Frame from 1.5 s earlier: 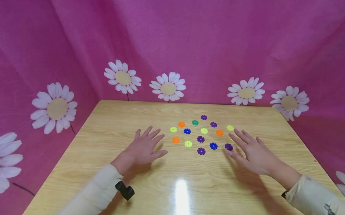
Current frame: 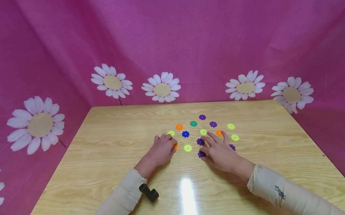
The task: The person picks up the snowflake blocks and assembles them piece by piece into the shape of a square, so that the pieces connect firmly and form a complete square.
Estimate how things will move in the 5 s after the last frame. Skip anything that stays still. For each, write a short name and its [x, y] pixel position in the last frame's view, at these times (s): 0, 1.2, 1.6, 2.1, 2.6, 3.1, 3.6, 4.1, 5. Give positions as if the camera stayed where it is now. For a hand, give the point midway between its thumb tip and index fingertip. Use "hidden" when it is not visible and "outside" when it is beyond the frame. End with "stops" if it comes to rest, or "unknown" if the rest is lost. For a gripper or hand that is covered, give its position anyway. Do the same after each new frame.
orange snowflake block: [175, 146] [182, 149] [186, 150] [188, 150] [188, 151] [188, 151] [190, 151] [190, 151] [187, 150]
purple snowflake block: [202, 154] [201, 149] [199, 150] [196, 150] [195, 150] [195, 151] [196, 150] [195, 150] [194, 148]
left hand: [178, 146] [185, 144] [188, 145] [189, 145] [189, 145] [190, 145] [191, 146] [191, 146] [197, 148]
right hand: [202, 153] [202, 148] [201, 149] [198, 149] [197, 149] [197, 150] [198, 150] [198, 150] [196, 147]

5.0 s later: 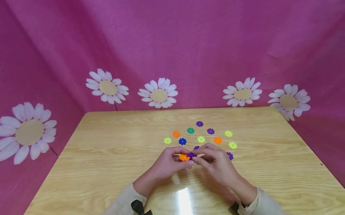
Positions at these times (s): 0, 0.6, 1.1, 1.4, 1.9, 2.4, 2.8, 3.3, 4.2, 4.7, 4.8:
purple snowflake block: [230, 156] [230, 156] [229, 156] [229, 155] [229, 153] [221, 149] [214, 149] [205, 154] [201, 156] stops
right hand: [193, 154] [226, 147] [230, 153] [228, 154] [229, 152] [221, 146] [214, 147] [206, 151] [203, 151] stops

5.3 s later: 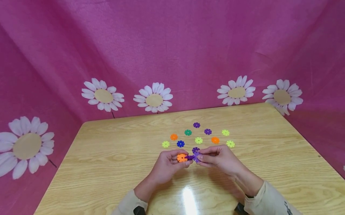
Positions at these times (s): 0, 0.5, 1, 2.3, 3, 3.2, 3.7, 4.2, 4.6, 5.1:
orange snowflake block: [182, 158] [183, 159] [178, 161] [177, 164] [179, 166] [178, 165] [178, 165] [177, 164] stops
purple snowflake block: [190, 158] [190, 159] [186, 160] [184, 163] [186, 165] [185, 165] [185, 165] [185, 164] stops
purple snowflake block: [197, 157] [197, 159] [193, 159] [192, 163] [193, 166] [193, 165] [192, 165] [192, 164] stops
yellow snowflake block: [231, 144] [231, 144] [231, 144] hidden [230, 144] [229, 143] [229, 143] [227, 146] [221, 149] [213, 153]
left hand: [192, 156] [192, 157] [194, 157] [195, 161] [197, 163] [196, 162] [196, 161] [196, 160] stops
right hand: [200, 153] [199, 154] [197, 154] [226, 140] [231, 139] [229, 141] [228, 142] [227, 141] [222, 145] [215, 150]

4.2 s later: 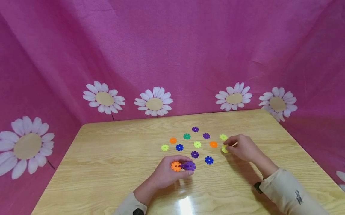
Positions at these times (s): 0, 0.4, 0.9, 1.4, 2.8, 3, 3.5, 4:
yellow snowflake block: [225, 149] [219, 151] [212, 155] [203, 161] [198, 167] stops
right hand: [225, 145] [220, 148] [213, 153] [206, 159] [202, 165] [201, 165] [200, 161] [223, 141]

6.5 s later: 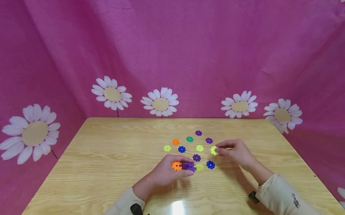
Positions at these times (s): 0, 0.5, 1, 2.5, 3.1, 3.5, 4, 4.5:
orange snowflake block: [177, 166] [175, 164] [174, 163] [175, 165] [181, 188] [189, 205] [191, 203] [189, 201]
purple snowflake block: [184, 166] [183, 164] [181, 163] [182, 165] [187, 182] [191, 196] [193, 194] [191, 192]
purple snowflake block: [191, 167] [190, 165] [188, 163] [189, 165] [193, 177] [195, 188] [195, 186] [193, 184]
yellow snowflake block: [199, 167] [198, 165] [196, 163] [195, 164] [197, 172] [196, 178] [195, 176] [193, 175]
yellow snowflake block: [214, 150] [208, 158] [205, 161] [204, 163] [203, 167] [199, 170] [198, 168] [196, 167]
left hand: [195, 163] [194, 162] [193, 160] [193, 162] [197, 162] [202, 170] [202, 170] [200, 168]
right hand: [215, 147] [210, 155] [207, 157] [205, 160] [203, 161] [203, 161] [207, 158] [213, 147]

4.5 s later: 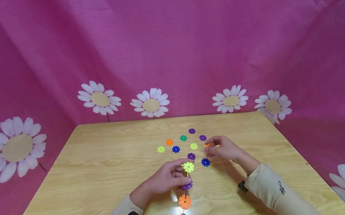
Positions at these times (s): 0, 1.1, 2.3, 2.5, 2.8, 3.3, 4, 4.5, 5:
orange snowflake block: [185, 202] [184, 201] [185, 199] [184, 199] [183, 197] [184, 194] [184, 195] stops
purple snowflake block: [186, 192] [186, 192] [185, 190] [185, 190] [184, 188] [184, 185] [184, 187] stops
purple snowflake block: [188, 185] [187, 184] [186, 182] [186, 182] [185, 180] [184, 177] [185, 179] stops
yellow snowflake block: [188, 175] [187, 175] [186, 172] [186, 173] [185, 171] [184, 169] [184, 170] stops
yellow snowflake block: [189, 167] [188, 167] [186, 165] stops
orange snowflake block: [209, 145] [209, 145] [204, 149] [203, 151] [202, 152] [198, 158] [194, 163] [192, 164] [191, 164]
left hand: [194, 167] [193, 166] [191, 164] stops
right hand: [206, 145] [209, 144] [205, 146] [205, 148] [204, 149] [200, 155] [195, 160] [195, 161] [195, 163]

